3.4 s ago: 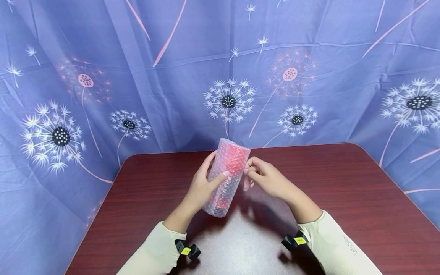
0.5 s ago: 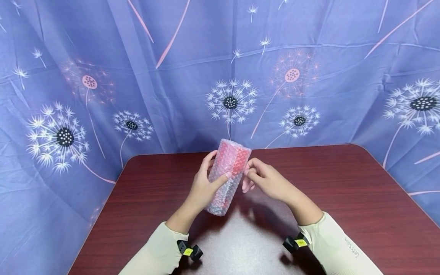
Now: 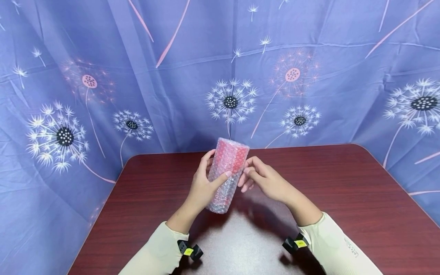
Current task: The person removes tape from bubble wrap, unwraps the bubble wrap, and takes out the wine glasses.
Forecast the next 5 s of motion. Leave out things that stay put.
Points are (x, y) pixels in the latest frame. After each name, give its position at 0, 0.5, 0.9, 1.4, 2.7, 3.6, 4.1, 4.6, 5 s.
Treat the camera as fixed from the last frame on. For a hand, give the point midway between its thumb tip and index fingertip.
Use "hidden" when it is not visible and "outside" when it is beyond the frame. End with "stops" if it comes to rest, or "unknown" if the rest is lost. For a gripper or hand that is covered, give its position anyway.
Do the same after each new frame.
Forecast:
right hand: (246, 170) (244, 169) (244, 169) (244, 171) (244, 171) (242, 171) (241, 170) (239, 176) (239, 174)

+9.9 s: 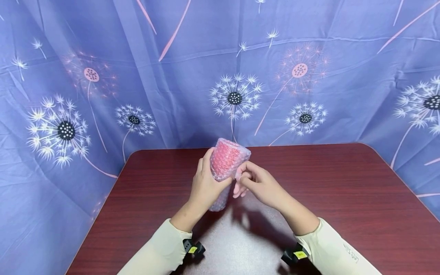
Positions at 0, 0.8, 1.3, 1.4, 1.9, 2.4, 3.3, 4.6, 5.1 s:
red glass in bubble wrap: (225, 174) (221, 173) (223, 174) (223, 175) (228, 179) (233, 191) (234, 200) (217, 205) (212, 206)
left hand: (225, 163) (221, 158) (223, 159) (225, 159) (227, 165) (232, 177) (231, 189) (200, 186) (194, 190)
right hand: (239, 178) (242, 171) (242, 166) (245, 165) (248, 168) (247, 173) (233, 177) (202, 187) (191, 193)

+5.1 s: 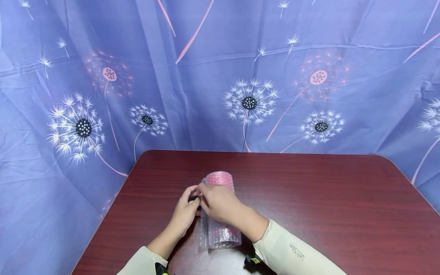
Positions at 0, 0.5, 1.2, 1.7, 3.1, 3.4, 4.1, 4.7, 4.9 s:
red glass in bubble wrap: (221, 211) (217, 211) (236, 205) (239, 204) stops
left hand: (204, 193) (205, 192) (225, 187) (226, 187) (228, 197) stops
right hand: (202, 196) (198, 192) (227, 186) (231, 184) (231, 188) stops

